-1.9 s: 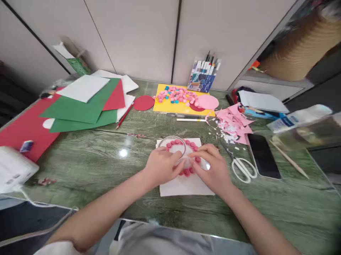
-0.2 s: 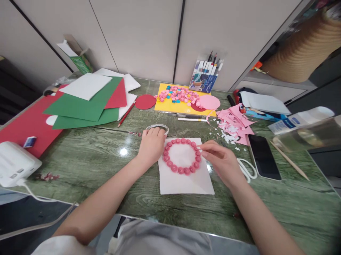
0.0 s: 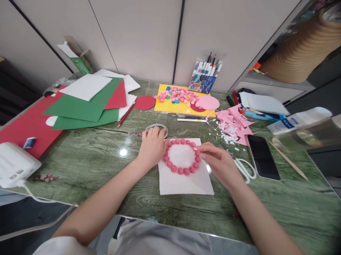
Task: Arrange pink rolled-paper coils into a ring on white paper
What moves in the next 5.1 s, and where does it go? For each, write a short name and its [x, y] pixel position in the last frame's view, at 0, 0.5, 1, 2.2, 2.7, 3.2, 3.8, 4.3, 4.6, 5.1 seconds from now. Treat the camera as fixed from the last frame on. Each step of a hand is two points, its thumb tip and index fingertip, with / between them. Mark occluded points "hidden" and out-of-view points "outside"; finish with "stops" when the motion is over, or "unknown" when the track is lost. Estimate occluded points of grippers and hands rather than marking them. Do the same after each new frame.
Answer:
small piece of white tape: [196, 149] [184, 150] [183, 151] [185, 152] stops
left hand: [169, 140]/[167, 132] [183, 152]/[184, 152] [181, 151]/[183, 153] [183, 155]/[184, 156] stops
right hand: [201, 155]/[196, 150] [193, 165]/[184, 149] [193, 166]/[183, 151] [193, 162]/[186, 153] [193, 163]/[186, 155] [193, 162]/[186, 156] [193, 162]/[187, 156] [194, 162]/[186, 156] [193, 162]/[186, 156] [193, 161]/[186, 153]

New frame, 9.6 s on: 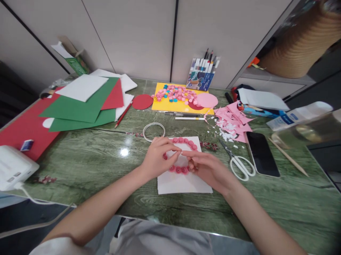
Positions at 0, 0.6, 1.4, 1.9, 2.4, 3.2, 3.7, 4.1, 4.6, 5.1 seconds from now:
pink rolled-paper coil: hidden hidden hidden hidden hidden [181, 138] [178, 157] [178, 157] [178, 158] [177, 150]
small piece of white tape: [181, 152] [181, 151] [194, 135] hidden hidden hidden hidden hidden hidden hidden
left hand: [179, 152]/[181, 152] [178, 152]/[181, 152] [192, 136]/[194, 139] [223, 115]/[223, 117] [187, 101]/[188, 100] [187, 142]/[187, 136] [183, 163]/[184, 154] [182, 163]/[184, 154] [183, 163]/[184, 156] [176, 156]/[178, 141]
right hand: [192, 160]/[184, 154] [192, 160]/[184, 154] [197, 160]/[188, 156] [214, 157]/[205, 155] [209, 158]/[201, 155] [208, 153]/[202, 149] [192, 165]/[182, 155] [192, 165]/[181, 156] [191, 165]/[180, 156] [186, 162]/[177, 151]

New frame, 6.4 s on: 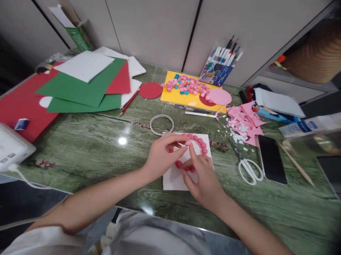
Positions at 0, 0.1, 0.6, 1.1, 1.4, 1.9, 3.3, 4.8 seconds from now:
pink rolled-paper coil: [188, 143] [188, 143] [186, 142] [186, 144] [187, 145] [188, 148] [191, 159] [194, 151]
left hand: [187, 147]/[191, 140] [186, 147]/[191, 140] [187, 145]/[189, 138] [188, 145]/[187, 142] [190, 146]/[188, 143] [190, 149]/[190, 145] [193, 161]/[193, 157] [177, 144]/[183, 140]
right hand: [186, 172]/[190, 145] [185, 174]/[190, 145] [186, 175]/[188, 144] [199, 166]/[190, 146] [205, 161]/[191, 147] [208, 159]/[192, 150] [205, 160]/[197, 160] [200, 154]/[199, 157]

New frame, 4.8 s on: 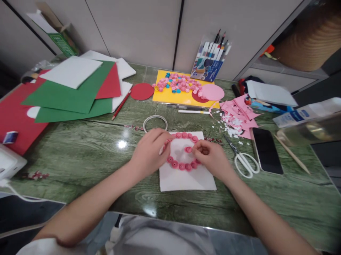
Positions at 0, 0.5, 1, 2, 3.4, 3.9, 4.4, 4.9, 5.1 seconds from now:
thin white tape roll: [155, 125] [155, 125] [155, 125] [155, 125] [155, 125] [154, 126] [183, 146] [179, 147] [178, 148]
pink rolled-paper coil: [189, 149] [177, 139] [176, 139] [176, 139] [176, 139] [176, 139] hidden hidden hidden
left hand: [170, 145]/[176, 140] [164, 144]/[170, 140] [164, 145]/[171, 139] [165, 147]/[174, 138] [157, 133]/[158, 130] [156, 137]/[160, 134] [184, 159]/[186, 157] [185, 162]/[182, 162] [186, 162]/[183, 160]
right hand: [194, 153]/[193, 155] [178, 138]/[183, 144] [179, 138]/[182, 144] [187, 129]/[189, 139] [219, 138]/[215, 142] [216, 140]/[227, 151] [202, 157]/[196, 143] [198, 158]/[196, 157] [195, 161]/[193, 160]

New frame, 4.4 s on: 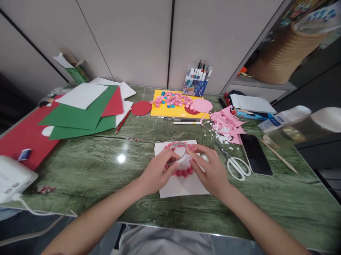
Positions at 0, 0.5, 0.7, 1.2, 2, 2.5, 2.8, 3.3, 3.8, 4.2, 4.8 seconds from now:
thin white tape roll: [177, 152] [174, 154] [173, 155] [174, 155] [174, 156] [169, 151] [146, 130] stops
small piece of white tape: hidden hidden hidden hidden hidden [189, 157] [194, 154] [186, 159] [181, 162] [182, 164] [183, 171]
left hand: [179, 164]/[180, 162] [180, 167]/[178, 167] [181, 167]/[179, 165] [182, 166]/[179, 168] [185, 172]/[182, 172] [179, 164]/[178, 165] [155, 136]/[154, 135] [183, 165]/[186, 160] [181, 164]/[180, 164] [182, 164]/[180, 166] [183, 172]/[182, 173]
right hand: [194, 162]/[187, 150] [190, 162]/[189, 162] [188, 165]/[187, 164] [187, 166]/[186, 166] [188, 169]/[187, 171] [190, 157]/[190, 163] [197, 156]/[193, 156] [193, 165]/[186, 161] [192, 169]/[182, 162] [195, 169]/[183, 162] [196, 166]/[190, 159]

